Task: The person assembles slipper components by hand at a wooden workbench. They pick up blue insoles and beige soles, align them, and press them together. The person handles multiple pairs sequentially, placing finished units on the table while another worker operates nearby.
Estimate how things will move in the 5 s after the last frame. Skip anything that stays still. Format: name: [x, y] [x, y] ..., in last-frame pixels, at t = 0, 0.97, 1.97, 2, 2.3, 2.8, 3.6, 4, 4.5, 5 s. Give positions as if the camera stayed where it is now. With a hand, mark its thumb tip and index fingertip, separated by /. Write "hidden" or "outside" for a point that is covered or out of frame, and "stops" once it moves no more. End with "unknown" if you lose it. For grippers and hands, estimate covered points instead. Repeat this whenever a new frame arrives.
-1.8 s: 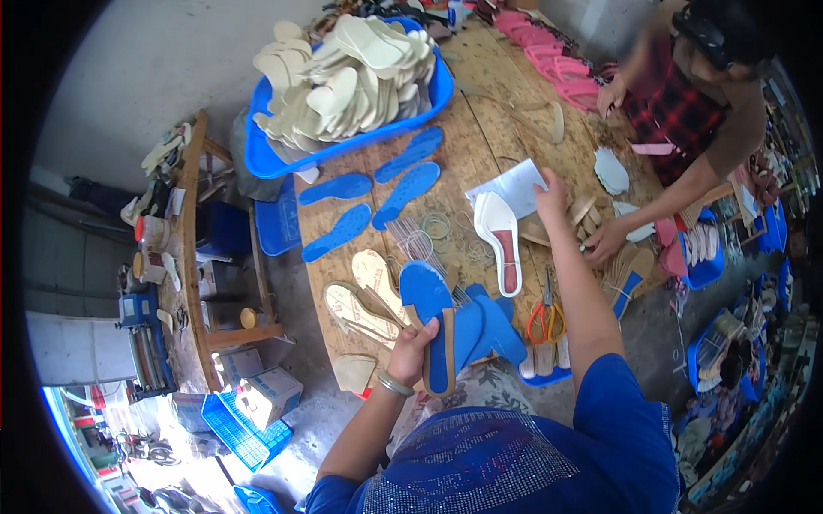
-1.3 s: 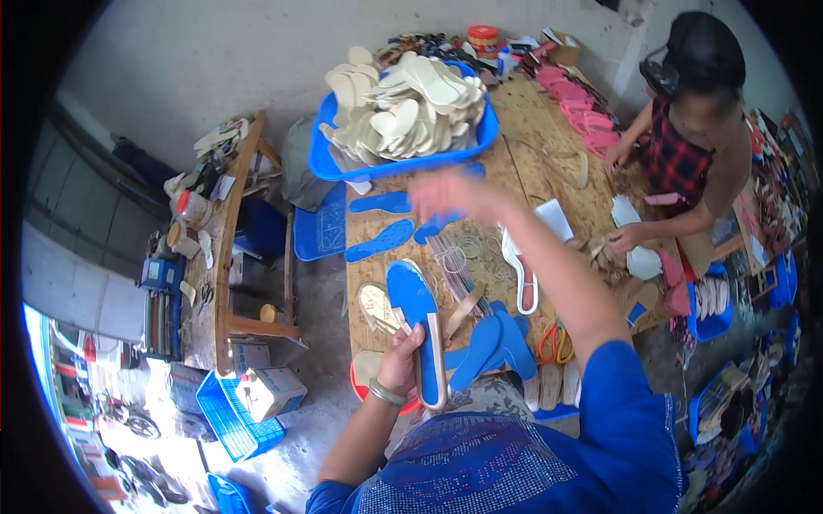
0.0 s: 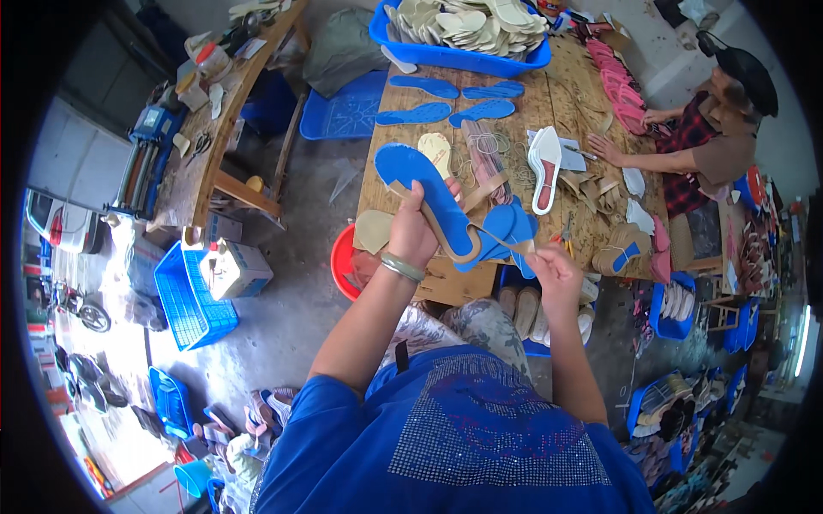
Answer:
blue insole: [428, 197] [471, 191] [525, 255] [528, 255] [552, 234] [575, 222] [551, 231] [551, 235] [570, 200] [507, 137]
tan strap: [492, 239] [636, 297] [618, 282] [619, 282] [613, 298] [594, 290] [471, 287] [492, 251] [493, 263] [480, 249]
left hand: [414, 182]/[446, 183] [470, 194]/[460, 173] [539, 249]/[538, 256] [542, 249]/[540, 256] [562, 232]/[556, 233] [590, 257]/[603, 268] [472, 288]/[479, 292] [489, 274]/[490, 278] [492, 274]/[489, 277] [476, 271]/[476, 273]
right hand: [530, 260]/[533, 259] [694, 325]/[695, 317] [639, 300]/[639, 290] [638, 299]/[638, 289] [637, 306]/[639, 294] [597, 328]/[603, 308] [536, 258]/[563, 247] [539, 268]/[548, 261] [572, 235]/[569, 232] [516, 161]/[511, 156]

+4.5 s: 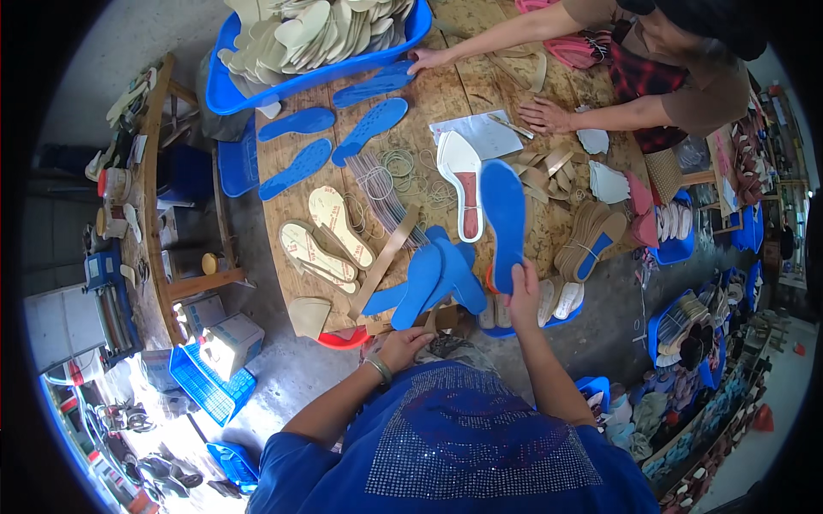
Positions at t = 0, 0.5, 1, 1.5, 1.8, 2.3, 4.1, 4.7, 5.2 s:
blue insole: [504, 224] [402, 165] [406, 167] [407, 165] [397, 134] [400, 117] stops
tan strap: [431, 321] [414, 306] [419, 310] [416, 314] [410, 310] [419, 305] [445, 343] [437, 360] [453, 312]
left hand: [430, 338]/[431, 335] [414, 337]/[417, 334] [416, 341]/[415, 337] [415, 341]/[415, 336] [408, 341]/[410, 338] [420, 337]/[427, 330] [411, 355]/[412, 360] [417, 372]/[404, 367] [424, 378]/[425, 380]
right hand: [514, 269]/[513, 259] [415, 208]/[411, 193] [408, 202]/[403, 197] [404, 205]/[399, 202] [385, 179]/[385, 170] [424, 297]/[428, 279] [450, 324]/[442, 327] [444, 337]/[433, 332] [483, 255]/[473, 252]

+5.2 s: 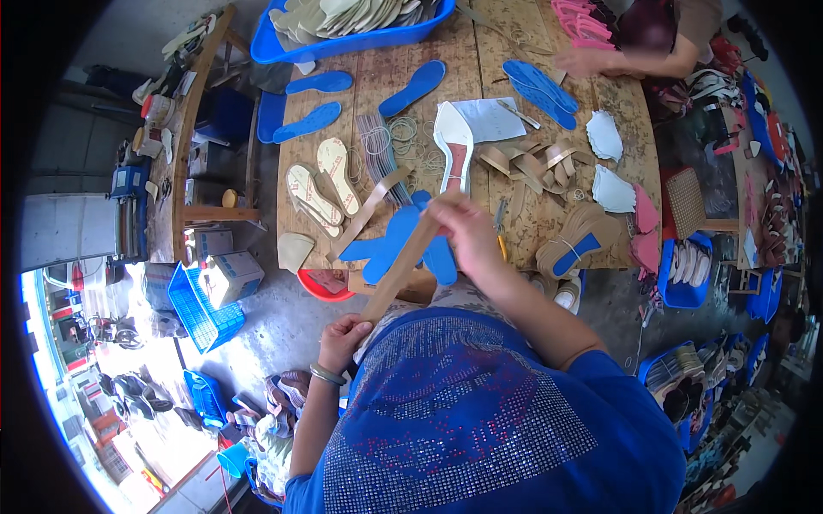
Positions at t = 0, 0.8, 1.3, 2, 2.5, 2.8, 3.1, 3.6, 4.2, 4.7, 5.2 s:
tan strap: [405, 261] [485, 205] [478, 216] [485, 248] [511, 225] [541, 218] [535, 226] [526, 226] [521, 225] [495, 199] [495, 199]
tan strap: [369, 209] [369, 209] [369, 209] [369, 209] [369, 209] [375, 213] [371, 215] [346, 219] [415, 282] [443, 248] [466, 244]
left hand: [368, 323]/[368, 326] [466, 271]/[468, 257] [411, 280]/[423, 286] [428, 289]/[430, 291] [383, 280]/[381, 277] [344, 255]/[333, 258] [346, 256]/[339, 258] [343, 269]/[338, 261] [430, 317]/[432, 305] [455, 290]/[454, 279] [406, 256]/[404, 259]
right hand: [439, 208]/[432, 205] [510, 157]/[505, 149] [551, 145]/[548, 143] [549, 200]/[547, 194] [572, 183]/[570, 175] [578, 201]/[583, 191] [572, 213]/[580, 200] [566, 219]/[568, 211] [563, 214]/[564, 206] [472, 277]/[454, 243] [487, 241]/[478, 242]

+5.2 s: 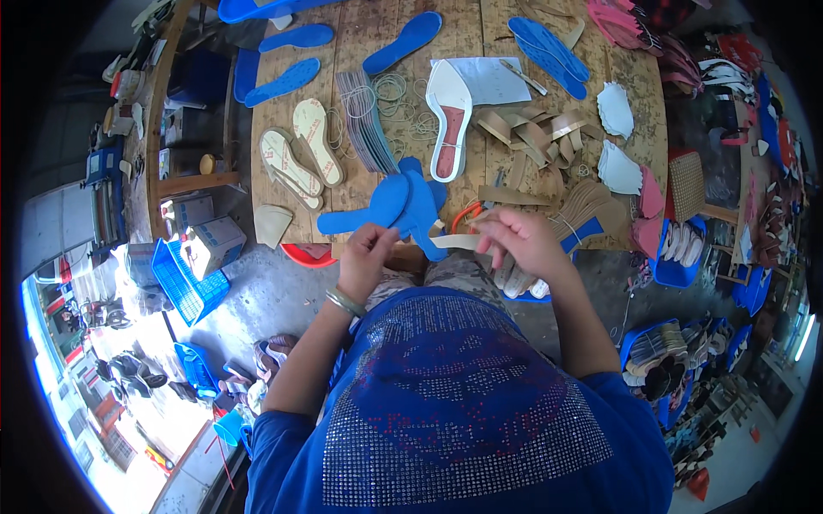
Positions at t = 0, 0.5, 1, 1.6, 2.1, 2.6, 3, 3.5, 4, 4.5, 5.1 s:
tan strap: [463, 242] [496, 206] [493, 207] [493, 205] [493, 206] [493, 206] [493, 206] [492, 206] [490, 207] [492, 266] [450, 287]
blue insole: [385, 208] [385, 208] [385, 208] [385, 208] [385, 208] [382, 211] [364, 225] [353, 241] [348, 239] [349, 226] [351, 213]
left hand: [392, 238]/[389, 240] [364, 246]/[340, 225] [367, 249]/[344, 227] [367, 252]/[346, 229] [369, 253]/[350, 231] [369, 253]/[351, 232] [356, 264]/[338, 248] [354, 282]/[334, 268] [350, 280]/[329, 266] [342, 264]/[325, 248] [343, 251]/[327, 228]
right hand: [485, 230]/[474, 229] [529, 187]/[530, 181] [507, 156]/[509, 154] [498, 129]/[502, 130] [499, 121]/[503, 122] [497, 119]/[502, 121] [502, 124]/[506, 123] [497, 135]/[500, 133] [505, 135]/[505, 127] [545, 260]/[529, 263] [439, 252]/[461, 256]

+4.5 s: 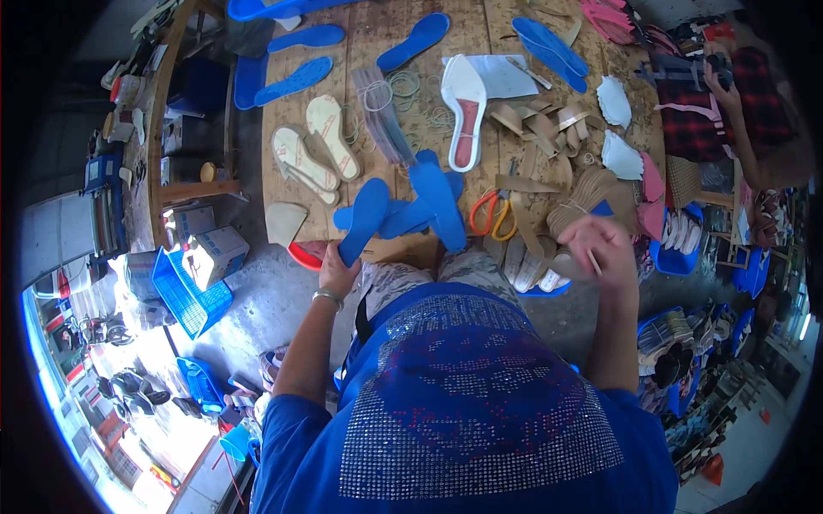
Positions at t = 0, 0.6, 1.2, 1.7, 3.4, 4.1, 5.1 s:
tan strap: [531, 235] [476, 274] [449, 282] [451, 288] [464, 287] [451, 283] hidden
blue insole: [365, 221] [368, 207] [358, 213] [358, 213] [441, 218] [436, 218] [459, 230]
blue insole: [440, 206] [444, 198] [473, 214] [481, 217] [475, 235] [473, 231] [496, 243]
blue insole: [390, 218] [390, 218] [390, 218] [390, 218] [382, 223] [369, 240] [361, 241]
blue insole: [415, 213] [415, 213] [430, 205] [458, 219] [461, 219] [457, 217] [481, 227]
blue insole: [427, 158] [427, 158] [427, 158] [427, 158] [427, 158] [427, 158] [427, 209]
left hand: [359, 259]/[340, 244] [359, 246]/[344, 223] [408, 229]/[394, 209] [450, 239]/[443, 229] [384, 228]/[373, 208] [373, 227]/[366, 224] [416, 230]/[412, 224]
right hand: [576, 230]/[561, 235] [456, 243]/[477, 247] [479, 263]/[479, 273] [477, 265]/[474, 272] [464, 273]/[461, 275] [464, 265]/[462, 267] [458, 281]/[466, 292]

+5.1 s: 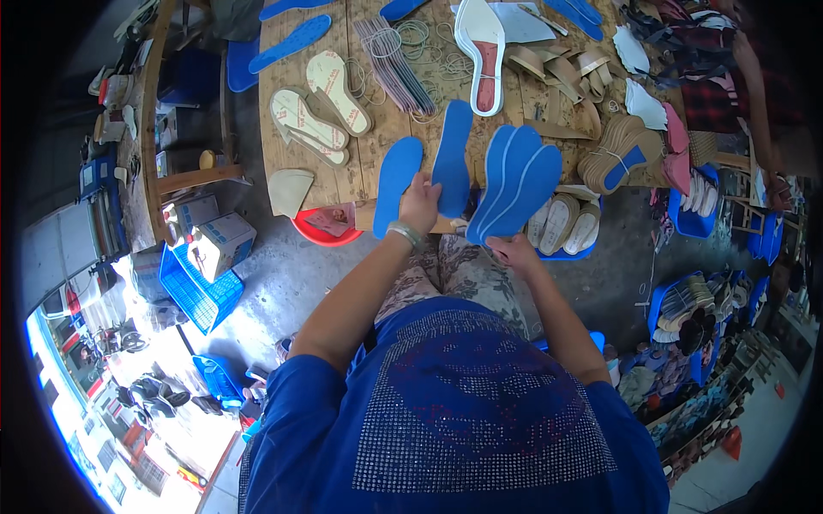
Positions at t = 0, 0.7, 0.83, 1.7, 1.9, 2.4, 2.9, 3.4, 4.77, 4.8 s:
tan strap: hidden hidden hidden hidden hidden hidden [530, 272] [456, 302] [481, 389] [485, 388]
blue insole: [492, 173] [501, 180] [491, 176] [471, 171] [465, 164] stops
blue insole: [529, 193] [542, 189] [531, 184] [514, 173] [517, 175] [518, 180] [416, 207] [378, 296] [467, 346] [469, 346]
blue insole: [395, 185] [395, 185] [395, 185] [387, 169] [380, 178] stops
blue insole: [511, 177] [522, 178] [510, 173] [493, 169] [496, 164] [487, 161] [481, 189] stops
blue insole: [451, 157] [461, 180] [461, 178] [455, 164] [450, 157] stops
left hand: [438, 185]/[433, 180] [474, 141]/[480, 139] [462, 131]/[469, 124] [382, 198]/[357, 186] [427, 186]/[413, 177] [496, 164]/[489, 164] [392, 161]/[434, 153] [361, 274]/[377, 247] [478, 328]/[490, 307] [481, 327]/[492, 308]
right hand: [488, 238]/[498, 250] [507, 246]/[518, 253] [500, 239]/[512, 246] [503, 216]/[505, 219] [516, 216]/[515, 214] [517, 228]/[516, 213] [528, 255]/[528, 228] [458, 293]/[458, 260] [509, 397]/[508, 387] [512, 395]/[511, 383]

